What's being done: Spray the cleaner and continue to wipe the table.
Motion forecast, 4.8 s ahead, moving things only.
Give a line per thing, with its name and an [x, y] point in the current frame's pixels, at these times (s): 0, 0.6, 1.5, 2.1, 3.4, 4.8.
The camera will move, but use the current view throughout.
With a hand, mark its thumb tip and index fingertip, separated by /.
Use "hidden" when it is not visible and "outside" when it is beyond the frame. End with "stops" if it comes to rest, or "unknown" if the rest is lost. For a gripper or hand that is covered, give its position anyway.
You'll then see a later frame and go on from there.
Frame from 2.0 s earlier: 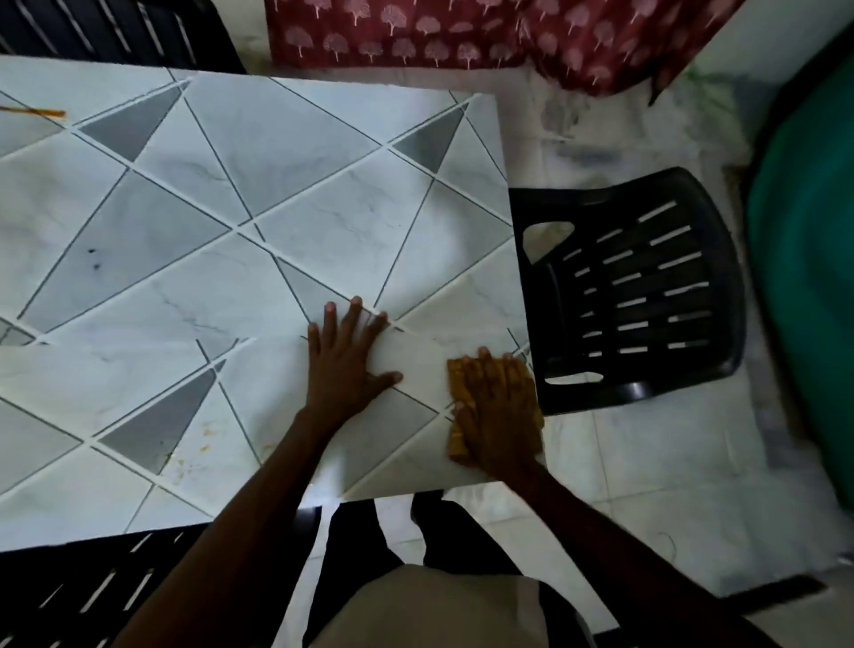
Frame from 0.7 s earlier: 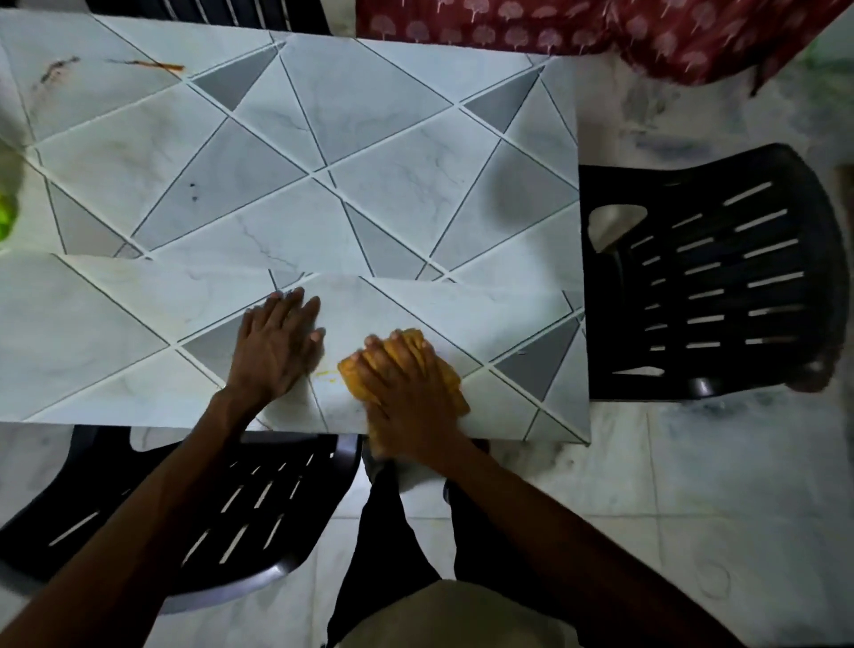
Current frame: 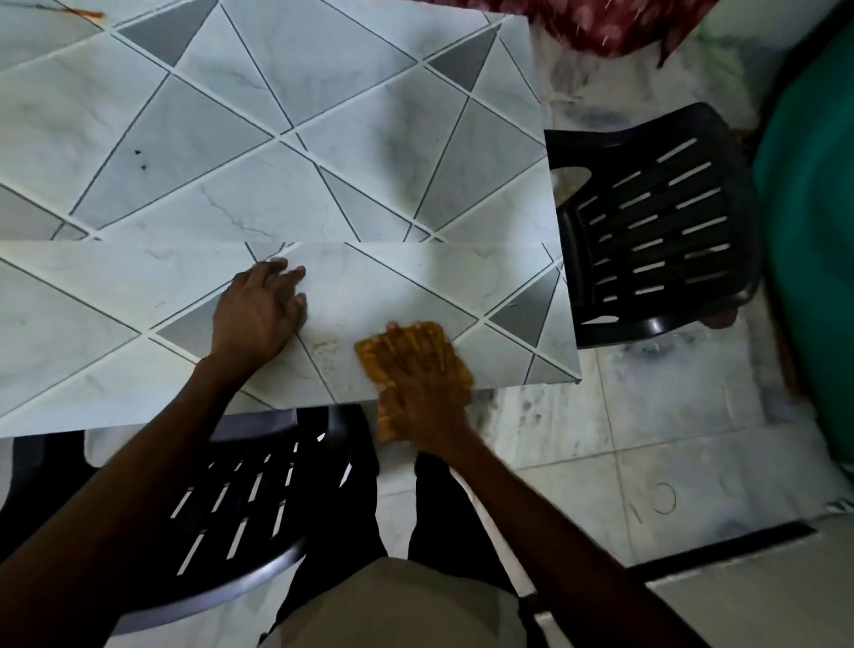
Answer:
orange cleaning cloth: [414, 375] [330, 373] [303, 257] [272, 288] [401, 379] [456, 317]
left hand: [300, 296]/[297, 273] [196, 302]/[193, 283] [39, 345]/[26, 331] [19, 373]/[28, 338] [207, 359]/[193, 330] [206, 366]/[200, 319]
right hand: [390, 385]/[385, 338] [302, 392]/[281, 348] [270, 265]/[265, 214] [237, 295]/[229, 251] [374, 397]/[347, 365] [428, 317]/[418, 282]

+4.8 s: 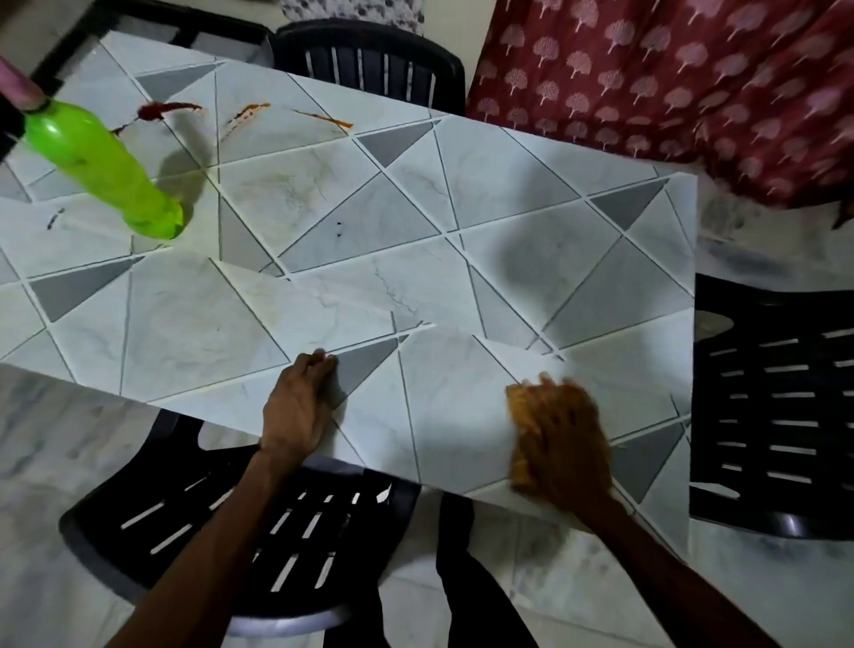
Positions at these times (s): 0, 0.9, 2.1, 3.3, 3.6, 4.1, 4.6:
orange cleaning cloth: [556, 440] [344, 312] [292, 389] [405, 186] [392, 250] [378, 156] [390, 220]
left hand: [324, 407]/[333, 365] [184, 384]/[195, 353] [187, 390]/[200, 353] [310, 271]/[285, 221] [310, 283]/[286, 220] [310, 281]/[283, 220] [253, 304]/[231, 271]
right hand: [527, 430]/[526, 391] [318, 296]/[343, 265] [265, 378]/[284, 331] [377, 172]/[399, 153] [369, 261]/[359, 222] [348, 141]/[368, 121] [362, 218]/[379, 186]

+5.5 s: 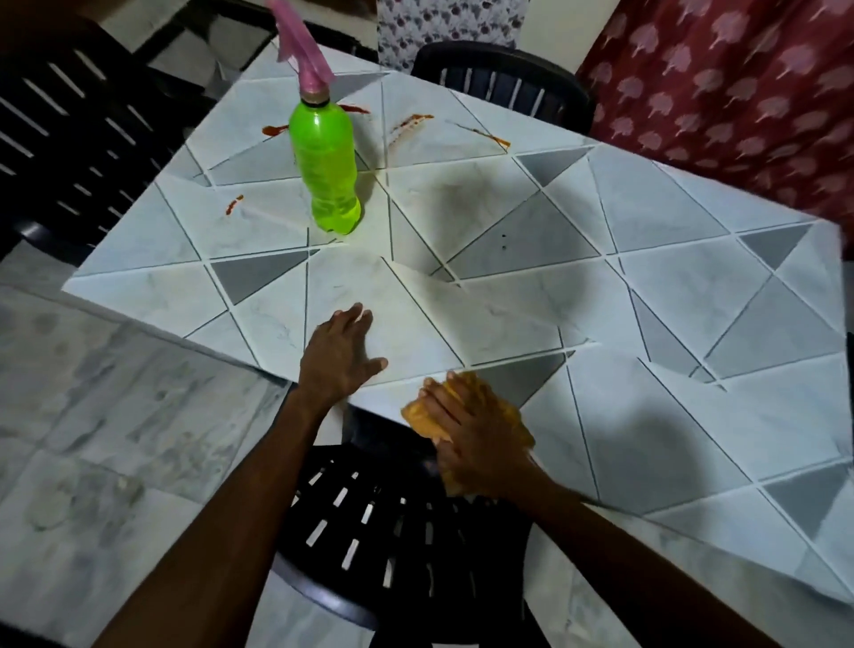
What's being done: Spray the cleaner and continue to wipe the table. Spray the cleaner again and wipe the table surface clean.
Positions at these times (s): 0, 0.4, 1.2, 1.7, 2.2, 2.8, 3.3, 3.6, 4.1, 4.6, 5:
orange cleaning cloth: [467, 426] [490, 411] [487, 389] [418, 392] [510, 404] [536, 403] [546, 412] stops
green spray bottle with pink nozzle: [324, 150] [324, 150] [324, 150] [324, 150] [324, 150] [324, 150] [324, 150] [317, 140] [309, 130] [329, 133] [355, 214]
left hand: [385, 363]/[365, 313] [383, 365]/[365, 316] [380, 353]/[366, 326] [398, 356]/[386, 346] [498, 364]/[500, 344] [467, 338]/[476, 330] [288, 226]/[290, 213] [266, 199]/[272, 169] [264, 197]/[273, 161] [301, 192]/[327, 143] [306, 203]/[338, 154]
right hand: [441, 439]/[427, 396] [462, 411]/[457, 368] [535, 372]/[498, 360] [440, 372]/[425, 354] [515, 438]/[532, 423] [557, 409]/[577, 404] [309, 183]/[376, 165] [277, 66]/[332, 50] [288, 31]/[312, 7] [347, 49]/[351, 14] [383, 131]/[389, 129]

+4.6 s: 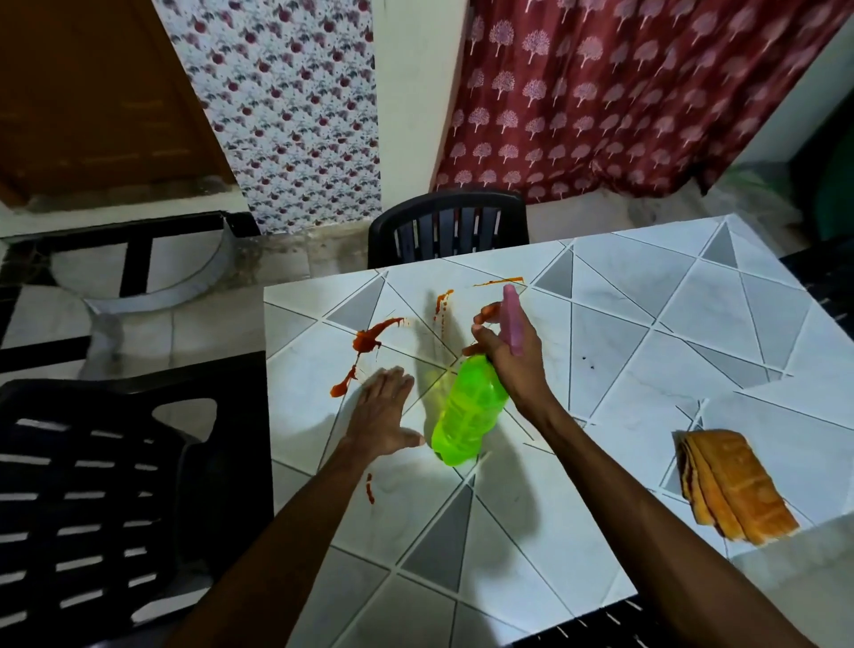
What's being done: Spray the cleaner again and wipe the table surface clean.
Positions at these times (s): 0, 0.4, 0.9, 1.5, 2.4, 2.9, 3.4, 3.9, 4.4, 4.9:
green spray bottle with pink nozzle: [476, 391] [487, 426] [504, 398] [453, 442] [425, 587] [538, 585] [559, 579] outside outside outside
left hand: [426, 436]/[408, 375] [430, 440]/[415, 375] [431, 439]/[417, 375] [387, 439]/[369, 394] [342, 526]/[305, 481] [436, 547]/[409, 494] [462, 599]/[423, 540] [417, 643]/[357, 590] outside/[283, 637] outside/[306, 618]
right hand: [478, 327]/[484, 306] [487, 351]/[484, 344] [523, 324]/[523, 307] [450, 365]/[440, 350] [362, 505]/[341, 481] [539, 498]/[533, 455] [570, 491]/[553, 471] [477, 573]/[457, 575] outside outside/[475, 634]

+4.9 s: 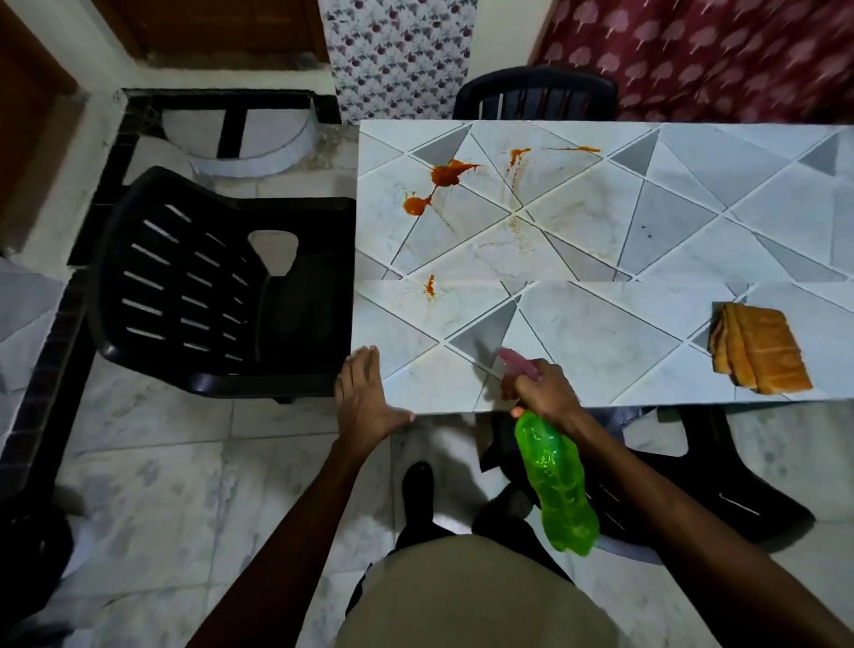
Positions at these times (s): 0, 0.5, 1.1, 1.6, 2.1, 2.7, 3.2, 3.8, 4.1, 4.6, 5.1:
green spray bottle with pink nozzle: [551, 464] [633, 507] [706, 543] [689, 472] [663, 405] [586, 309] [487, 237] [494, 263] [575, 330] [723, 343] outside
left hand: [416, 418]/[373, 351] [506, 415]/[480, 342] [532, 409]/[484, 351] [560, 401]/[508, 342] [561, 330]/[525, 285] [513, 255]/[497, 214] [440, 234]/[414, 208] [451, 243]/[426, 211] [521, 267]/[513, 229] [633, 309]/[631, 269] [725, 345]/[696, 292]
right hand: [509, 389]/[502, 381] [617, 417]/[601, 392] [660, 462]/[637, 465] [675, 383]/[653, 372] [667, 317]/[640, 313] [579, 216]/[570, 223] [464, 150]/[460, 164] [467, 170]/[467, 188] [567, 228]/[562, 242] [771, 257]/[769, 245] outside

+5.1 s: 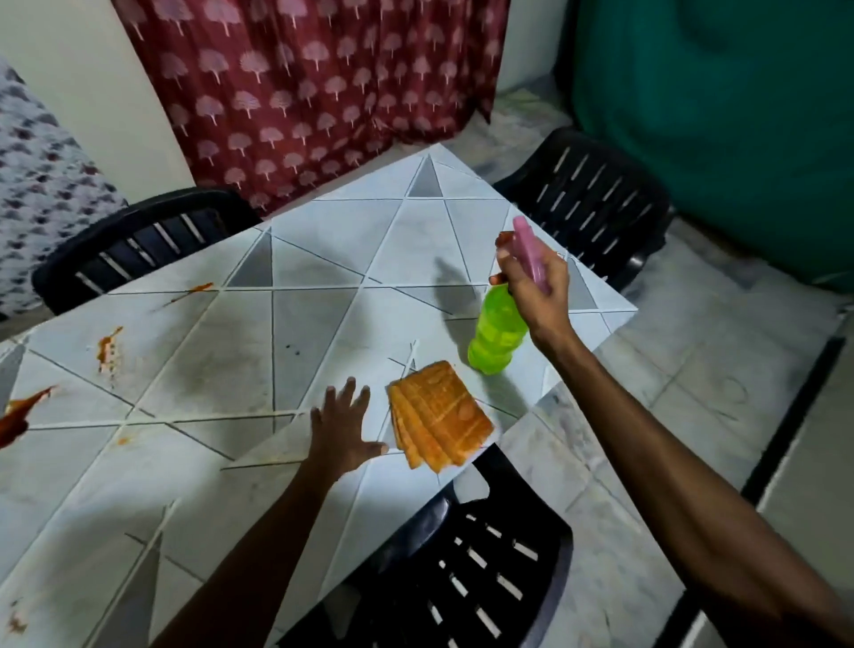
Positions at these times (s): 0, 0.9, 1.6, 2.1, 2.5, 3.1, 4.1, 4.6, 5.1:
orange cleaning cloth: [438, 415] [438, 415] [339, 448] [166, 476] [179, 353] [211, 284] [253, 317] [274, 341] [280, 365]
left hand: [400, 442]/[364, 386] [392, 450]/[362, 390] [291, 433]/[290, 425] [119, 443]/[120, 425] [128, 346]/[128, 334] [182, 382]/[167, 337] [185, 378]/[164, 333] [182, 376]/[163, 329] [180, 369]/[168, 337]
right hand: [508, 253]/[510, 231] [504, 321]/[536, 309] [328, 441]/[331, 426] [165, 451]/[183, 444] [179, 336]/[183, 332] [177, 272]/[211, 245] [223, 318]/[222, 285] [243, 347]/[241, 312] [248, 372]/[239, 333]

